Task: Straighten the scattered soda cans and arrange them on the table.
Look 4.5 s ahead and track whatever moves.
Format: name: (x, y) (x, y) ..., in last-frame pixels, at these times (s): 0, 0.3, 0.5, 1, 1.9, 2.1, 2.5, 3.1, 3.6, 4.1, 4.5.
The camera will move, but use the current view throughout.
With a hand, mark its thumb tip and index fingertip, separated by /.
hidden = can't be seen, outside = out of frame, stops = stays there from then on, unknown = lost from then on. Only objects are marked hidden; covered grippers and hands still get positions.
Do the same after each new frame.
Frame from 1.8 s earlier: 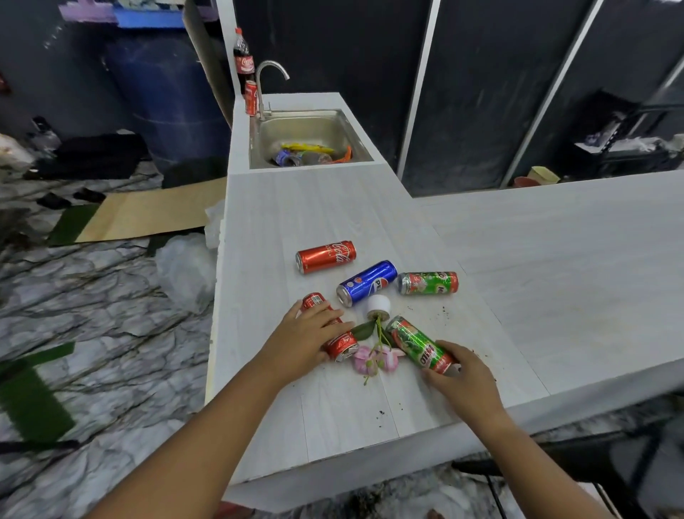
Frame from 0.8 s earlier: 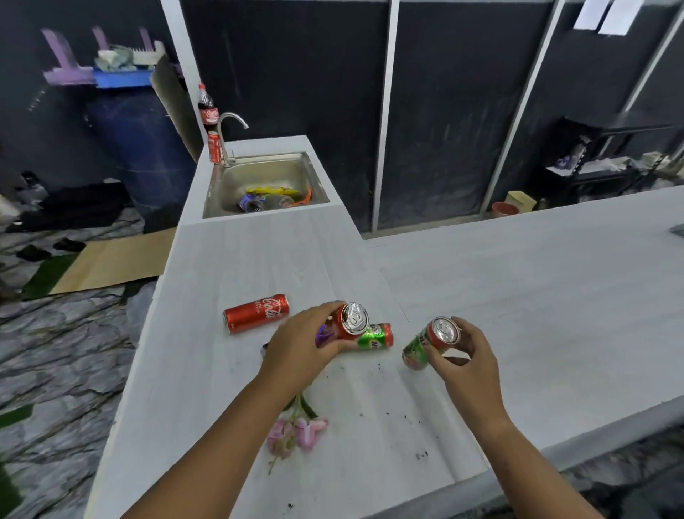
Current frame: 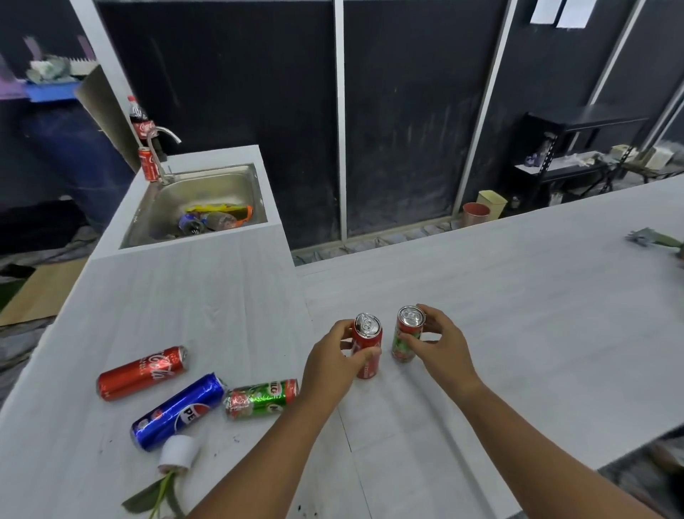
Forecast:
blue Pepsi can: (178, 411) (178, 411) (178, 411) (178, 411) (196, 397) (199, 391) (264, 376) (380, 395) (388, 392) stops
green and red can: (262, 398) (262, 398) (262, 398) (262, 398) (256, 403) (262, 398) (318, 385) (429, 377) stops
left hand: (378, 348)/(358, 320) (383, 345)/(357, 315) (374, 365)/(345, 326) (304, 406)/(290, 377) (209, 411)/(198, 377) (215, 405)/(203, 372) (277, 392)/(259, 351) (393, 418)/(374, 368) (401, 423)/(375, 368) (274, 430)/(256, 391) (159, 453)/(148, 422)
right hand: (403, 340)/(416, 310) (402, 344)/(413, 317) (398, 357)/(422, 331) (359, 405)/(380, 376) (271, 419)/(284, 382) (275, 415)/(292, 380) (318, 393)/(333, 354) (425, 388)/(441, 354) (420, 404)/(442, 369) (355, 469)/(369, 452) (254, 461)/(268, 433)

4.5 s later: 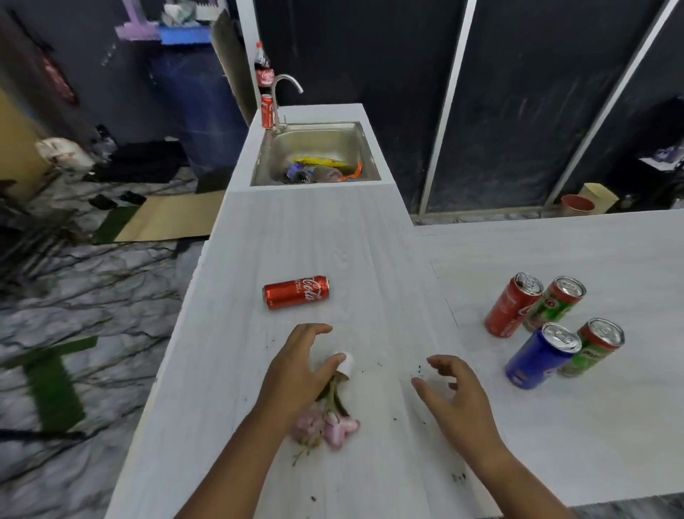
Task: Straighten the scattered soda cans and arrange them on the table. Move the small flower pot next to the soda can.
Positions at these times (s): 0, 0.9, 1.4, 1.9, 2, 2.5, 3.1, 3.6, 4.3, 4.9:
red Coca-Cola can: (296, 291) (298, 292) (313, 294) (391, 323) (424, 337) (577, 402) (627, 401) (612, 400) stops
left hand: (342, 354)/(331, 328) (262, 343)/(258, 326) (262, 341)/(257, 324) (321, 333)/(321, 319) (362, 340)/(362, 324) (492, 389)/(490, 369) (511, 408)/(507, 383) (500, 421)/(497, 397) (377, 428)/(381, 402) (267, 392)/(265, 373)
right hand: (416, 382)/(428, 362) (315, 309)/(319, 274) (320, 312)/(328, 282) (389, 332)/(410, 297) (415, 345)/(442, 309) (566, 405)/(616, 381) (617, 405)/(665, 382) (585, 427)/(634, 408) (448, 441)/(470, 411) (360, 405)/(370, 373)

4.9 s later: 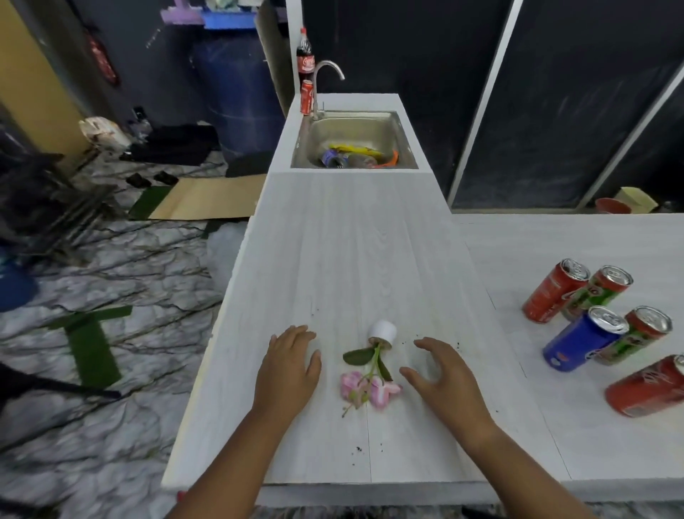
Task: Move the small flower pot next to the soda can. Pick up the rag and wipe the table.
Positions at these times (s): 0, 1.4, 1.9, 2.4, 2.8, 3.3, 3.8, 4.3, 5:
small white pot with pink flowers: (375, 358) (445, 305) (452, 299) (454, 298) (492, 292) (502, 290) stops
left hand: (314, 354)/(311, 337) (320, 334)/(316, 318) (320, 334)/(316, 318) (335, 334)/(326, 317) (389, 325)/(386, 311) (390, 324)/(386, 313) (461, 372)/(455, 353) outside outside
right hand: (403, 370)/(413, 342) (462, 304)/(469, 299) (460, 314)/(467, 302) (454, 326)/(466, 307) (481, 312)/(493, 302) (489, 314)/(510, 301) (524, 396)/(546, 379) outside outside

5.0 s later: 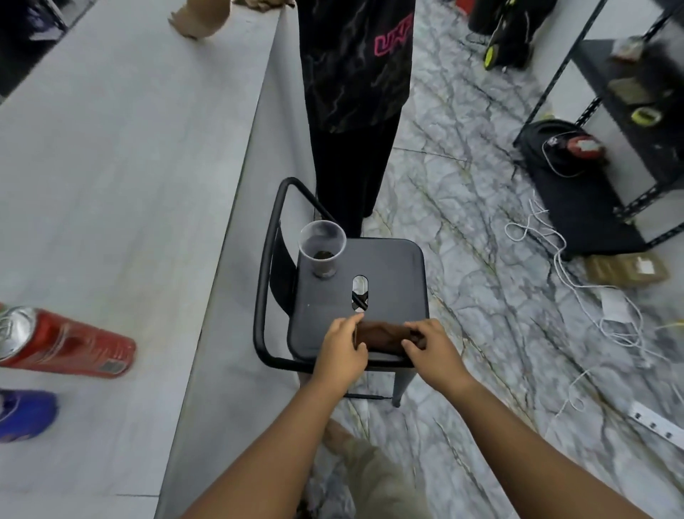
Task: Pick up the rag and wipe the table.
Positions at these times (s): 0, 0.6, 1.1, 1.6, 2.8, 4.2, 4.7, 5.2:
folded brown rag: (385, 337) (381, 341) (242, 422) outside outside outside outside outside
left hand: (360, 344)/(361, 317) (351, 348)/(353, 338) (216, 433)/(204, 422) outside outside outside outside outside
right hand: (406, 342)/(403, 330) (406, 339)/(398, 329) (282, 385)/(264, 379) outside outside outside outside outside

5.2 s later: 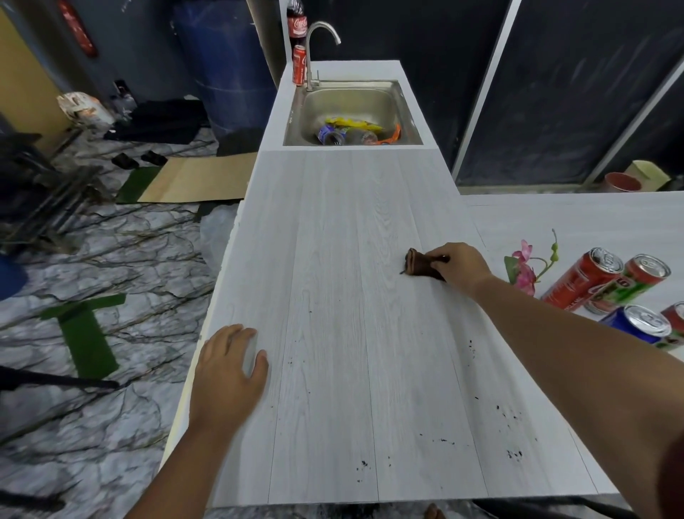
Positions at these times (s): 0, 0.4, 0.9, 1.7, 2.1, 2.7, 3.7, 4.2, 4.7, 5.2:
folded brown rag: (423, 264) (427, 301) (447, 398) (470, 402) (550, 394) (464, 438) (383, 430) (333, 287) (286, 345) (276, 428)
left hand: (259, 354)/(252, 334) (259, 356)/(251, 335) (258, 358)/(251, 337) (257, 361)/(250, 338) (256, 362)/(250, 338) (254, 396)/(242, 361) (250, 394)/(240, 362) (234, 376)/(226, 350) (234, 375)/(225, 349) (230, 380)/(226, 355)
right hand: (438, 264)/(428, 258) (446, 309)/(432, 301) (470, 409)/(453, 392) (492, 412)/(474, 394) (565, 403)/(558, 383) (470, 446)/(468, 433) (392, 436)/(391, 417) (342, 286)/(334, 279) (302, 348)/(289, 338) (293, 416)/(277, 405)

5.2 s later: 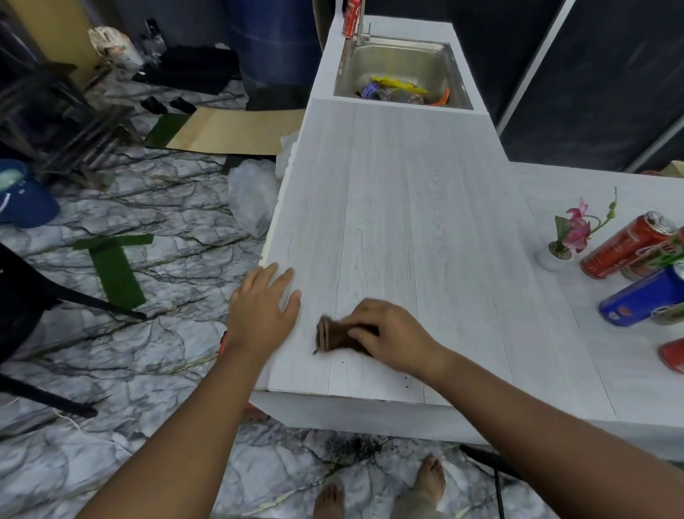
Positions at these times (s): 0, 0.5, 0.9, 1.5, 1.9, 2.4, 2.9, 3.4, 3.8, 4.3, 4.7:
folded brown rag: (339, 334) (321, 334) (355, 373) (363, 373) (401, 294) (398, 382) (381, 338) (369, 400) (390, 359) (442, 317) (447, 256)
left hand: (293, 294)/(287, 274) (275, 333)/(266, 305) (276, 334)/(267, 307) (275, 334)/(266, 307) (307, 313)/(300, 289) (306, 316)/(299, 290) (305, 316)/(298, 289) (305, 316)/(297, 289) (306, 316)/(298, 290) (358, 313)/(327, 275) (379, 296)/(354, 263)
right hand: (354, 326)/(340, 315) (335, 326)/(320, 320) (370, 359)/(354, 356) (379, 362)/(362, 359) (416, 295)/(403, 288) (415, 385)/(400, 373) (396, 338)/(382, 326) (391, 392)/(375, 380) (407, 365)/(394, 352) (452, 317)/(442, 307) (460, 257)/(449, 251)

